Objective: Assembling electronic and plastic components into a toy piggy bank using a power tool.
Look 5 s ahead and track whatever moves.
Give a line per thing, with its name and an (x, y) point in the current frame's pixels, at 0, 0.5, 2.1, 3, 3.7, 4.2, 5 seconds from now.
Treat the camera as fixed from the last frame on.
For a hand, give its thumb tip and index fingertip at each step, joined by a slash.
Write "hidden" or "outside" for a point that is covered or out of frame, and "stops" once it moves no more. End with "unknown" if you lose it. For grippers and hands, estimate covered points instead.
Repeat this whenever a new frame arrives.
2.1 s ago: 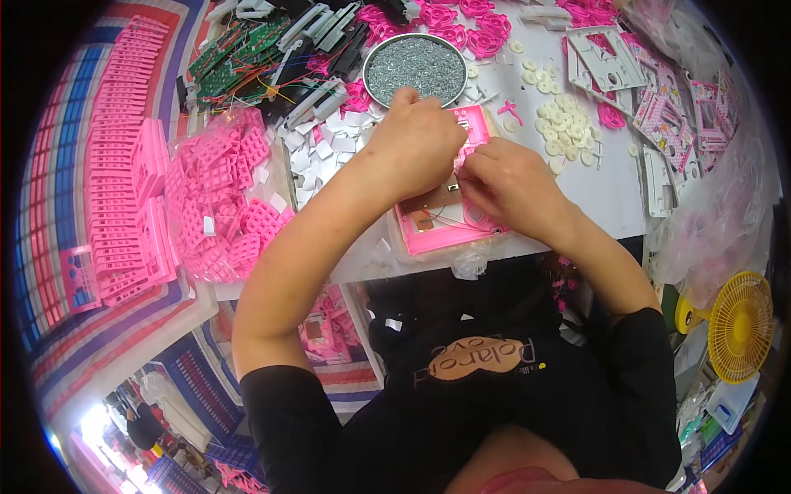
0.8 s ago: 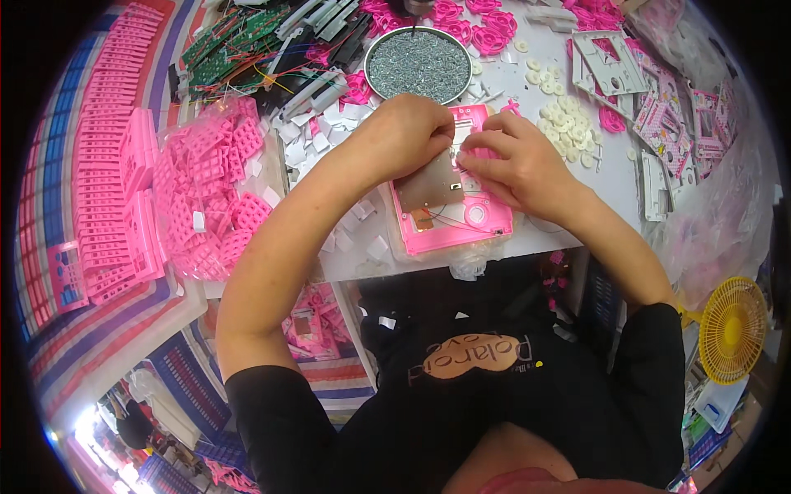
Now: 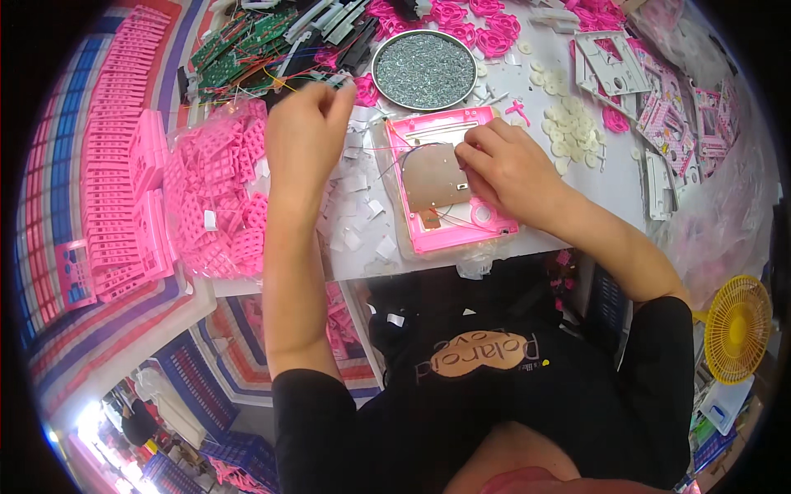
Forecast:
brown circuit board with wires: (435, 175) (436, 180) (446, 174) (436, 188) (422, 161) stops
left hand: (369, 101)/(352, 110) (418, 138)/(410, 130) (420, 158)/(417, 155) (405, 155)/(400, 151) (408, 156)/(406, 148) (419, 174)/(430, 161) (413, 75)/(398, 74)
right hand: (471, 172)/(466, 158) (433, 134)/(437, 125) outside (468, 185)/(454, 140) (469, 160)/(459, 124) (462, 181)/(448, 159) outside

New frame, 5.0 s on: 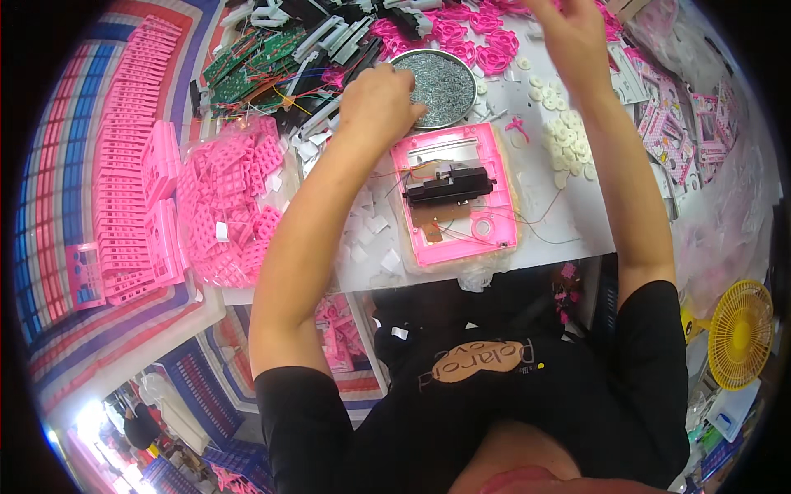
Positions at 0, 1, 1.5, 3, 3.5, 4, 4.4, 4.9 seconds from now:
black and gray plastic mechanism: (449, 188) (449, 188) (449, 188) (440, 185) (434, 190) (443, 185) (443, 149) (436, 146)
dark gray electric screwdriver: hidden (647, 173) (637, 214) (623, 238) (617, 211) outside stops
left hand: (420, 95)/(407, 93) (458, 213)/(461, 206) (456, 220)/(450, 207) (448, 227)/(435, 204) (447, 224)/(438, 206) (446, 213)/(436, 181) (446, 202)/(417, 149) (441, 173)/(428, 139)
right hand: outside (549, 191)/(523, 93) (497, 268)/(494, 175) (458, 239)/(475, 184) (433, 221)/(443, 167) (491, 197)/(456, 159) (458, 132)/(470, 109) (477, 157)/(476, 137)

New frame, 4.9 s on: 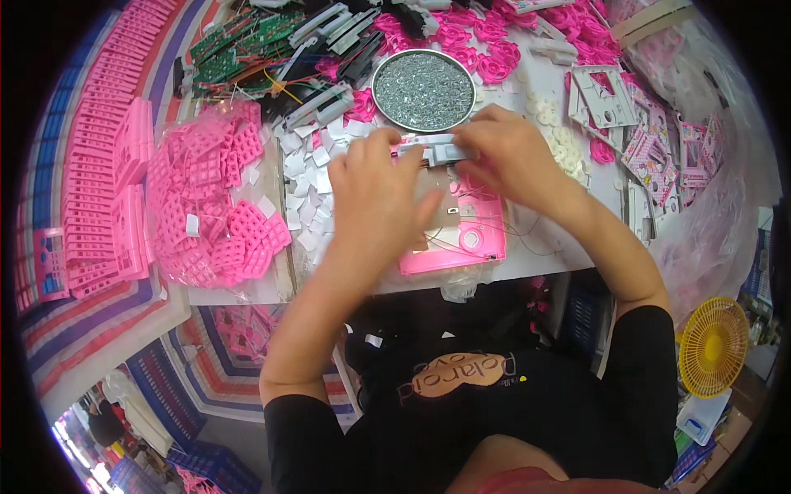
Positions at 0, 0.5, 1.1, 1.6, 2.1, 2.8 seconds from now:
black and gray plastic mechanism: (433, 151) (429, 155) (452, 147) stops
dark gray electric screwdriver: (630, 12) (630, 12) (562, 16) (662, 148) (607, 70) (649, 95)
left hand: (428, 179)/(418, 142) (417, 97)/(410, 92) (426, 98)/(422, 97) (466, 190)/(464, 185) (454, 164)/(444, 163) (457, 169)/(457, 167)
right hand: (466, 165)/(468, 145) (459, 171)/(465, 154) outside (560, 160)/(553, 104) (500, 80)/(505, 71) (559, 106)/(538, 64)

